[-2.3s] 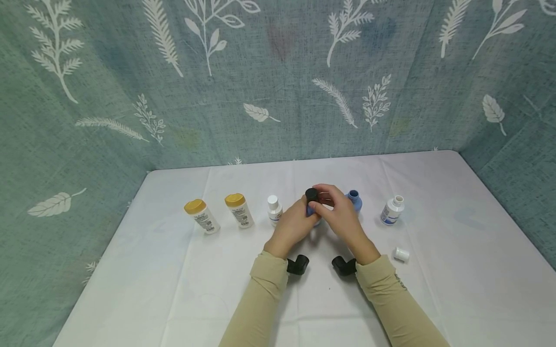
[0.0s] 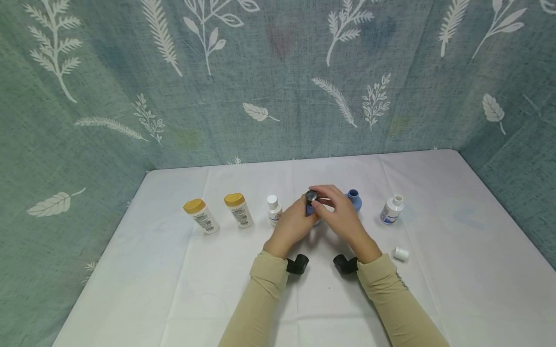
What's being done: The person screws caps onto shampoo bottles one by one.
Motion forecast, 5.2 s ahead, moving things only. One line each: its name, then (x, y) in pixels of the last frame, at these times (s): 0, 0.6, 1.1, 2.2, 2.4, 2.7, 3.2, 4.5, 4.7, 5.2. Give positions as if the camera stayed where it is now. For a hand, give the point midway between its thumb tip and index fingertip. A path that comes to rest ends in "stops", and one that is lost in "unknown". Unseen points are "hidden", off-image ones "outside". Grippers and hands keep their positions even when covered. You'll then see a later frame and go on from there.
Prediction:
left hand: (307, 204) (307, 204) (307, 204) (305, 202) (305, 202) (305, 202) (305, 202) (297, 176) (298, 174) (323, 183)
right hand: (301, 195) (301, 195) (300, 195) (299, 195) (298, 195) (297, 196) (298, 194) (315, 178) (323, 174) (339, 171)

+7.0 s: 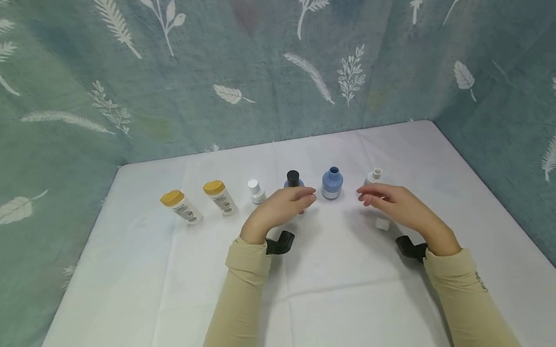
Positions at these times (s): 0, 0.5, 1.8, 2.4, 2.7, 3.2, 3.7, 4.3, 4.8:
left hand: (305, 195) (315, 189) (327, 177) (330, 184) (328, 184) (347, 220) (374, 234) (364, 228) (359, 215)
right hand: (350, 195) (377, 185) (428, 152) (387, 150) (354, 156) (327, 155) (321, 152) (339, 157) (346, 167)

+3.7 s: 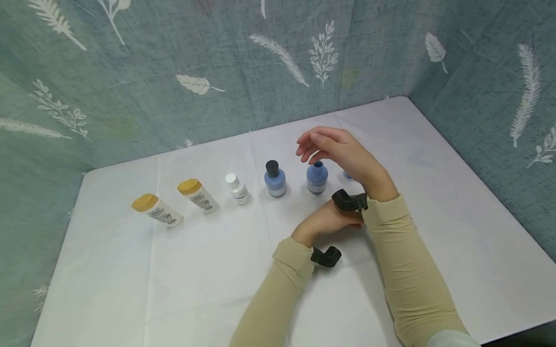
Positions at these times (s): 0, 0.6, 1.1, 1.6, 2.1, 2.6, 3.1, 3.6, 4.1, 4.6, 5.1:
black bottle cap: hidden (347, 208) (344, 199) (342, 196) (340, 196) (340, 180) (337, 173) (335, 181) (327, 177) (321, 177) (310, 161)
left hand: (355, 219) (345, 214) (340, 202) (334, 189) (331, 188) (327, 177) (324, 171) (323, 178) (314, 177) (309, 177) (302, 156)
right hand: (295, 141) (314, 144) (322, 154) (324, 156) (320, 163) (325, 160) (328, 165) (325, 171) (320, 176) (318, 173) (310, 176)

